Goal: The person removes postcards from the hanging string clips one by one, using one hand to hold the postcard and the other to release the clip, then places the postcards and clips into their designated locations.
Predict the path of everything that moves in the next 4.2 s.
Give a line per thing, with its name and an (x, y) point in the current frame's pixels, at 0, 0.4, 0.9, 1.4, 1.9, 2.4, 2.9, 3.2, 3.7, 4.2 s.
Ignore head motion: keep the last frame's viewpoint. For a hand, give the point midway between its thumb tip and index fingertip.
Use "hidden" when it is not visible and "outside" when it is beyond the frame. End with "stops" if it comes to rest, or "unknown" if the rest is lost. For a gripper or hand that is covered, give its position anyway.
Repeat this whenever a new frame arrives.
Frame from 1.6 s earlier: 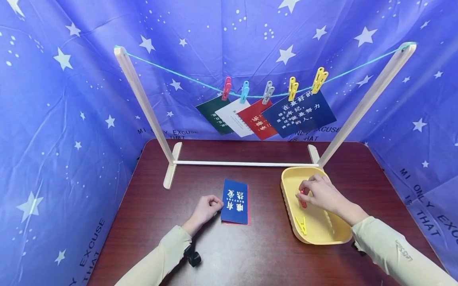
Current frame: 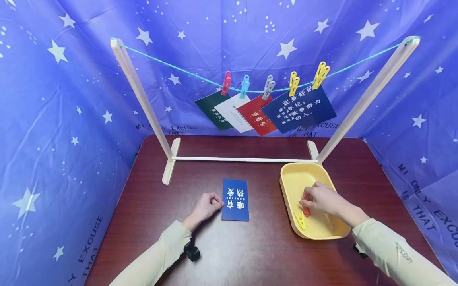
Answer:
red clothespin: (306, 210) (307, 212) (309, 216) (312, 221) stops
left hand: (228, 205) (228, 205) (228, 204) (227, 204) (227, 203) (226, 203) (224, 204) (222, 197) (219, 187) (221, 182)
right hand: (308, 204) (310, 207) (312, 211) (314, 215) (314, 217) (316, 216) (318, 203) (313, 195) (300, 177) (291, 157)

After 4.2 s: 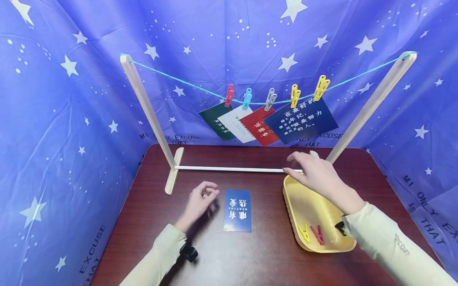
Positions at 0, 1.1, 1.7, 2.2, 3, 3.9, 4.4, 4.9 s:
left hand: (223, 190) (220, 155) (218, 137) (221, 131) (220, 131) (218, 132) (216, 134) (212, 134)
right hand: (293, 166) (268, 131) (248, 89) (237, 86) (234, 88) (238, 90) (240, 87) (240, 84)

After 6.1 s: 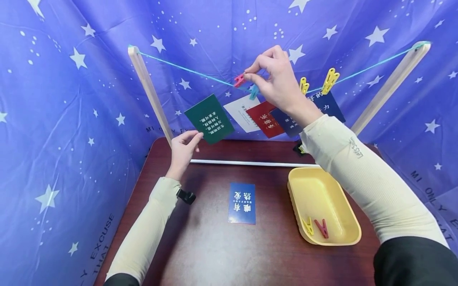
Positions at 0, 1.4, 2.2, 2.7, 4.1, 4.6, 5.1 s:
dark green postcard: (210, 119) (218, 136) (224, 146) (228, 156) (240, 178) (242, 184) (243, 191)
pinkish-red clothespin: (240, 80) (264, 108) (273, 133) (279, 145) (291, 167) (297, 173) (304, 185)
left hand: (207, 134) (214, 149) (220, 158) (224, 167) (233, 183) (234, 189) (236, 195)
right hand: (252, 73) (277, 106) (285, 130) (291, 145) (300, 165) (304, 173) (311, 183)

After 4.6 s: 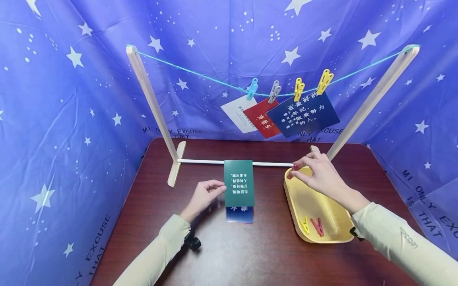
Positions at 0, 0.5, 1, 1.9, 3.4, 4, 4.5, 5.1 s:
dark green postcard: (239, 184) (240, 191) (239, 195) (239, 199) stops
pinkish-red clothespin: (293, 172) (300, 183) (305, 190) (308, 195) (327, 212) (329, 220) stops
left hand: (231, 188) (234, 194) (233, 197) (234, 200) (233, 202) stops
right hand: (299, 172) (306, 182) (311, 188) (314, 193) (331, 210) (333, 215) stops

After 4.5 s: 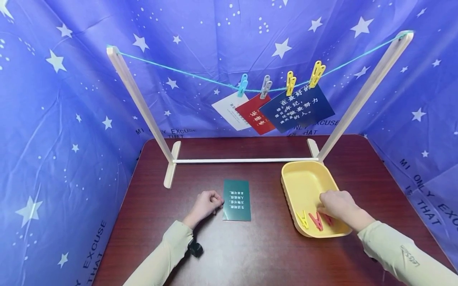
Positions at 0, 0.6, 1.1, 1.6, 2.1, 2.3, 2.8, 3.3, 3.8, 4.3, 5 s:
left hand: (228, 203) (227, 201) (228, 202) (227, 202) (226, 198) (226, 194) (227, 185) (227, 172) (227, 159) (225, 144) (227, 127)
right hand: (330, 210) (330, 210) (330, 211) (329, 205) (323, 198) (320, 194) (312, 178) (309, 161) (295, 144) (277, 132) (260, 100)

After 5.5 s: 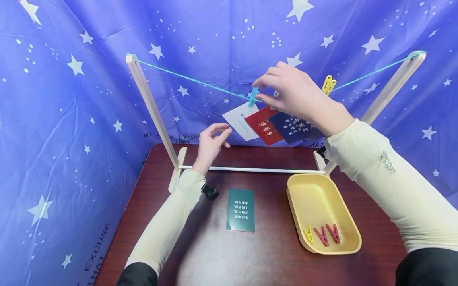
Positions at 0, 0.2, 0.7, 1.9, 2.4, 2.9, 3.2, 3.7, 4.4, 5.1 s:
white postcard: (241, 122) (241, 122) (241, 122) (242, 124) (242, 124) (242, 125) (240, 125) (237, 129) (231, 132) (227, 136)
light blue clothespin: (253, 97) (253, 97) (253, 97) (252, 99) (253, 99) (254, 98) (256, 97) (259, 93) (265, 93) (272, 92)
left hand: (236, 127) (239, 125) (240, 125) (239, 131) (239, 131) (238, 131) (236, 133) (231, 135) (223, 140) (220, 143)
right hand: (262, 92) (263, 87) (260, 90) (259, 93) (263, 93) (268, 93) (270, 90) (274, 86) (279, 87) (288, 86)

